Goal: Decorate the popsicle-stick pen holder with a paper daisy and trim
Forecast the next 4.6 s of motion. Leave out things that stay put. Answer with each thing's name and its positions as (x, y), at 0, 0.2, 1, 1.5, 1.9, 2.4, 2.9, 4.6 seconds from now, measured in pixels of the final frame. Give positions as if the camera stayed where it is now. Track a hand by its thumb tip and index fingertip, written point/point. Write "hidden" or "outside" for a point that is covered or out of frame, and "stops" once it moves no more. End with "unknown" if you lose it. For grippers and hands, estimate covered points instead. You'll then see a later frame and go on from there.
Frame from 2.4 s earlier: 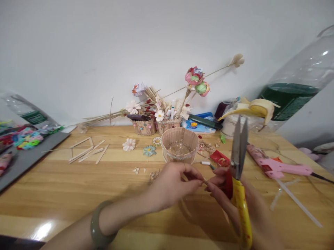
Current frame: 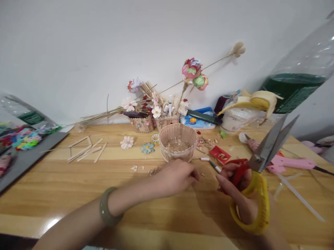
red and yellow scissors: (256, 171) (248, 173) (264, 172) (262, 173) (262, 173) (252, 174) (248, 171) (224, 189)
small wooden stick piece: (199, 178) (207, 178) hidden hidden hidden (212, 180) (209, 180) (204, 157)
left hand: (194, 179)/(199, 182) (203, 177)/(207, 181) (198, 190)/(200, 193) (197, 190)/(199, 191) (201, 186)/(205, 190) (209, 179)/(213, 181) (208, 181)/(208, 183) (206, 156)/(200, 156)
right hand: (216, 173)/(223, 171) (214, 175)/(218, 172) (221, 170)/(228, 168) (222, 173)/(227, 169) (222, 173)/(227, 171) (215, 177)/(220, 174) (211, 177)/(218, 172) (221, 212)/(214, 203)

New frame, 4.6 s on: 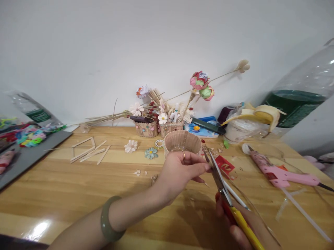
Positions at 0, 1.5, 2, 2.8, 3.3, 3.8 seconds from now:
small wooden stick piece: (211, 167) (209, 165) (207, 164) (209, 165) (206, 164) (204, 164)

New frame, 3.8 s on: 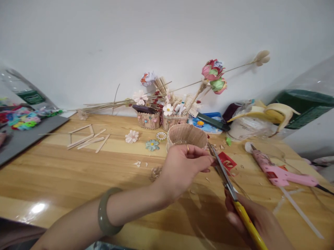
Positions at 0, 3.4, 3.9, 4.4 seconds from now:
red and yellow scissors: (234, 195) (247, 180) stops
left hand: (217, 158)/(216, 159) (131, 152)/(134, 153) (138, 147)/(143, 148) (179, 157)/(186, 150)

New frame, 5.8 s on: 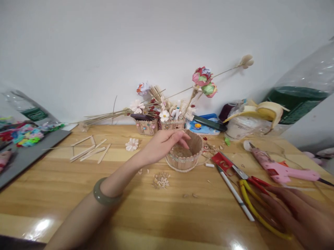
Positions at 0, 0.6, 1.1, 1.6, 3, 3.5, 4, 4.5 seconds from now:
popsicle-stick pen holder: (184, 151) (184, 150) (186, 155) (189, 151) (191, 150) (196, 149) (197, 149) (197, 152)
blue paper daisy: (150, 151) (150, 151) (150, 151) (150, 151) (156, 149) (172, 150) (177, 148) (180, 152)
left hand: (184, 132)/(192, 141) (172, 145)/(174, 131) (175, 134)/(177, 128) (170, 139)/(177, 138) (158, 148)/(159, 144) (173, 156)/(171, 145) (181, 152)/(175, 139) (183, 156)/(177, 140)

